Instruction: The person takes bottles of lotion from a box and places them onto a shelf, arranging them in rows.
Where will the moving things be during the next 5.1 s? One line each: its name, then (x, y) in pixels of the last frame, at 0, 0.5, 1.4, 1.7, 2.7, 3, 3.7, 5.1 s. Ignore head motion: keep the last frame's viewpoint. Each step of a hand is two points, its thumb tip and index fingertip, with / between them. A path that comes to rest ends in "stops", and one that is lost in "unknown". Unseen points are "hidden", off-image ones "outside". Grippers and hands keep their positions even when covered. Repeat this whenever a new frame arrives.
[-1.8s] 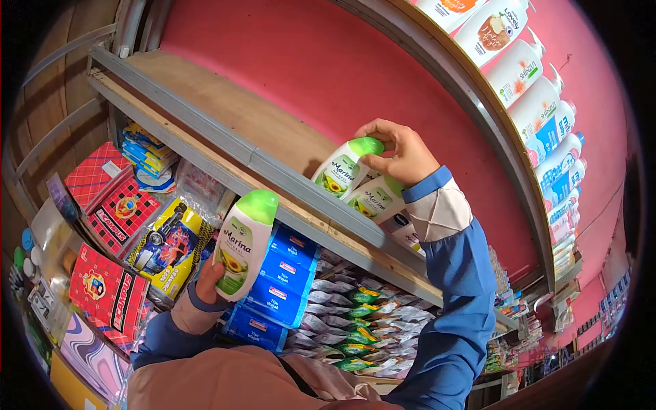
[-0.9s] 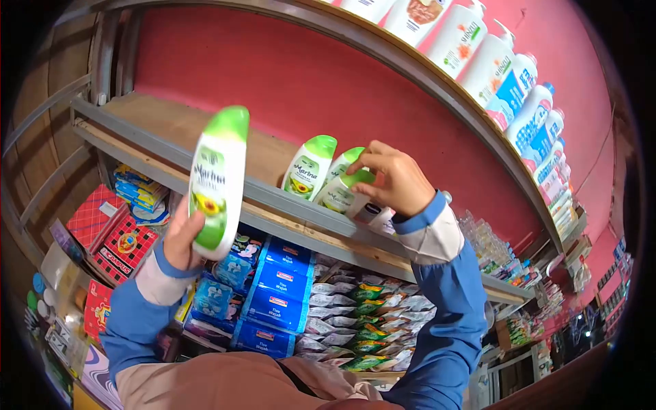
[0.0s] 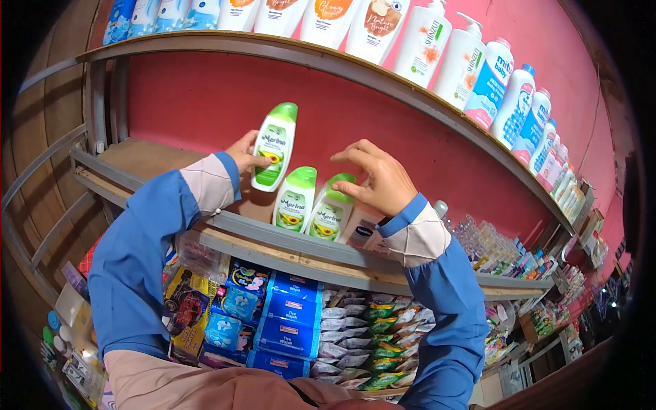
white Marina lotion bottle with green cap: (274, 148) (289, 168) (294, 173) (305, 168) (308, 169) (308, 169) (309, 168) hidden
left hand: (273, 159)/(271, 138) (288, 196)/(296, 167) (286, 215)/(312, 187) (282, 211)/(308, 183) (282, 216)/(297, 175) (291, 212)/(299, 171) (296, 201)/(299, 165) unknown
right hand: (339, 187)/(339, 163) (309, 188)/(306, 168) (305, 190)/(303, 166) (312, 187)/(309, 161) (344, 201)/(345, 181) stops

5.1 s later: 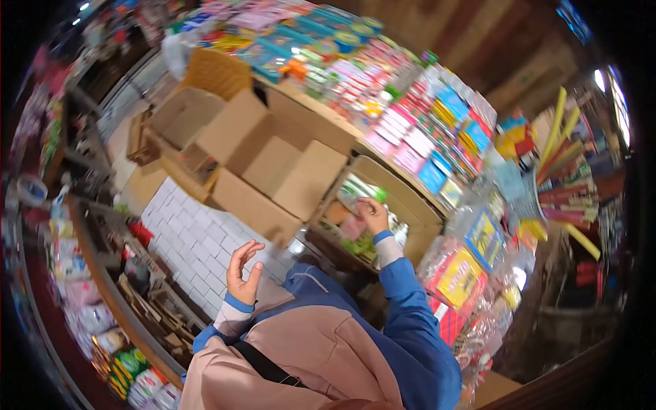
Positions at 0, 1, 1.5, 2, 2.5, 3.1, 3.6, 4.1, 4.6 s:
white Marina lotion bottle with green cap: hidden (359, 212) (296, 237) (268, 246) (186, 311) outside outside outside outside
white Marina lotion bottle with green cap: hidden hidden hidden (351, 217) (220, 239) (131, 409) outside hidden hidden
left hand: (261, 263)/(253, 242) (309, 247)/(304, 227) (301, 248)/(295, 235) (274, 256)/(267, 245) (190, 329)/(187, 290) outside outside outside outside
right hand: (358, 206)/(358, 200) (366, 209)/(371, 197) (341, 229)/(342, 222) (358, 216)/(358, 207) (210, 209)/(203, 206) (114, 409)/(107, 407) unknown

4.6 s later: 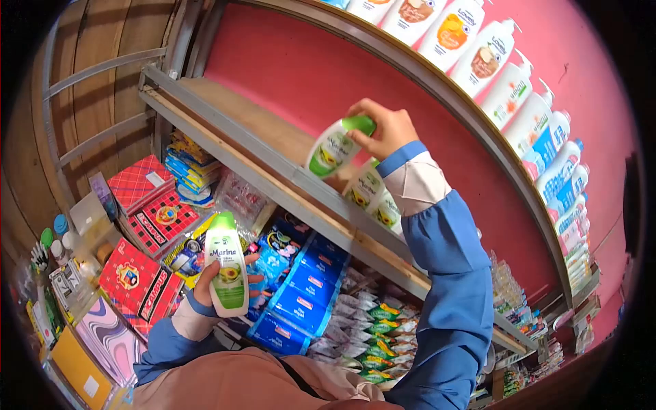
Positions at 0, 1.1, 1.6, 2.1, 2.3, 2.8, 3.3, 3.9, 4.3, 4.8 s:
white Marina lotion bottle with green cap: (226, 265) (255, 184) (331, 109) (354, 131) (354, 136) (355, 140) (354, 139) (358, 139) stops
white Marina lotion bottle with green cap: (337, 148) (339, 161) (339, 161) (340, 161) stops
left hand: (213, 260)/(242, 248) (246, 181)/(272, 179) (332, 102)/(345, 105) (335, 177)/(334, 128) (335, 176)/(334, 129) (333, 179)/(335, 134) (337, 178)/(336, 133) (337, 179)/(337, 135) (339, 161)/(337, 105) outside/(382, 402)
right hand: (352, 133)/(353, 114) (348, 131)/(348, 109) (358, 86)/(355, 65) (365, 129)/(368, 114) (365, 139)/(364, 126) (369, 143)/(361, 132) (366, 139)/(361, 130) (365, 140)/(359, 130) (421, 155)/(421, 140) outside

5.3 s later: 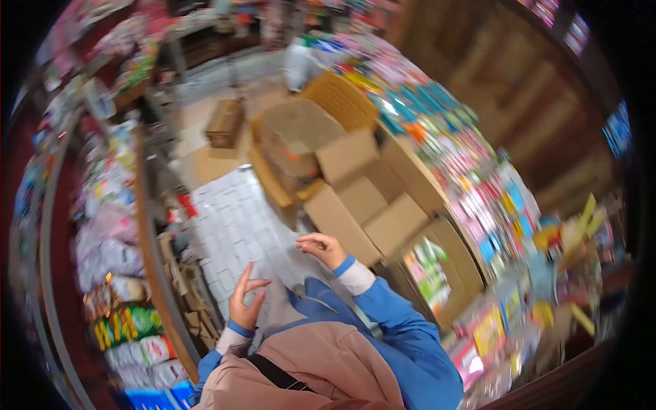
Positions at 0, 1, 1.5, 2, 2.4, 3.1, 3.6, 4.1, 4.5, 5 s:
white Marina lotion bottle with green cap: hidden hidden hidden (441, 249) (306, 278) (142, 328) (118, 346) hidden hidden hidden
white Marina lotion bottle with green cap: hidden hidden hidden (447, 257) (324, 291) (137, 357) (137, 367) outside hidden hidden
left hand: (264, 292)/(250, 265) (425, 255)/(421, 238) (420, 259)/(418, 249) (398, 275)/(399, 257) (294, 315)/(285, 281) (163, 358)/(151, 345) (156, 362)/(150, 344) outside unknown
right hand: (303, 246)/(298, 241) (432, 255)/(426, 255) (433, 250)/(430, 253) (454, 254)/(461, 247) (329, 282)/(317, 253) (117, 311)/(106, 311) (94, 324)/(83, 337) unknown

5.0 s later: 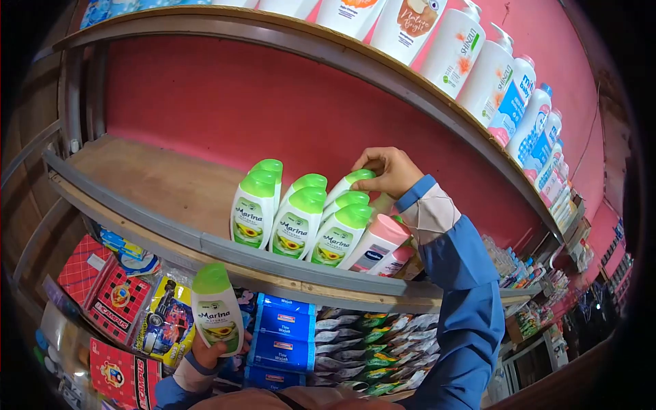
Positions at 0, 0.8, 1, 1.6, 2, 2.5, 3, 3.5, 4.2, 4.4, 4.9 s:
white Marina lotion bottle with green cap: (216, 310) (221, 299) (223, 297) (203, 308) (215, 302) (278, 233) (323, 152) (303, 172) (301, 174) (312, 171) (312, 171)
left hand: (221, 345)/(233, 318) (220, 340)/(236, 308) (222, 347)/(239, 301) (207, 353)/(221, 319) (217, 349)/(230, 309) (262, 278)/(267, 226) (262, 238)/(236, 157) (260, 238)/(245, 161) (259, 239)/(244, 161) (261, 235)/(243, 158) (289, 360)/(271, 309)
right hand: (357, 186)/(357, 175) (355, 145)/(350, 135) (358, 166)/(347, 155) (357, 187)/(345, 179) (355, 169)/(345, 153) (327, 192)/(301, 159) (343, 137)/(341, 116) (314, 171)/(307, 163) (316, 167)/(310, 158) (340, 155)/(335, 141) (437, 370)/(444, 353)

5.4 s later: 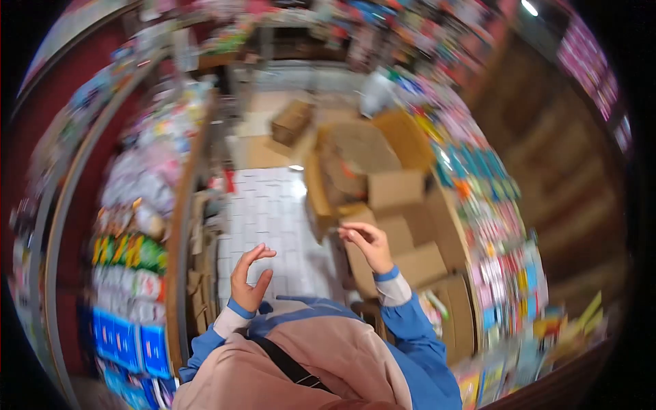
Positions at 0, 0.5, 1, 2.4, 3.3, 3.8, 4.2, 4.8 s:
white Marina lotion bottle with green cap: hidden (450, 299) (450, 299) (425, 296) (346, 292) (207, 289) (145, 311) (119, 390)
white Marina lotion bottle with green cap: hidden hidden hidden hidden (442, 295) (243, 277) (137, 272) hidden
left hand: (269, 271)/(261, 246) (400, 269)/(411, 254) (405, 254)/(416, 247) (442, 307)/(442, 288) (370, 300)/(376, 287) (203, 318)/(212, 278) (137, 326)/(130, 294) (105, 383)/(87, 375)
right hand: (350, 233)/(344, 226) (396, 283)/(392, 278) (429, 285)/(428, 281) (432, 307)/(426, 309) (454, 298)/(454, 291) (258, 252)/(247, 242) (124, 239)/(115, 234) unknown

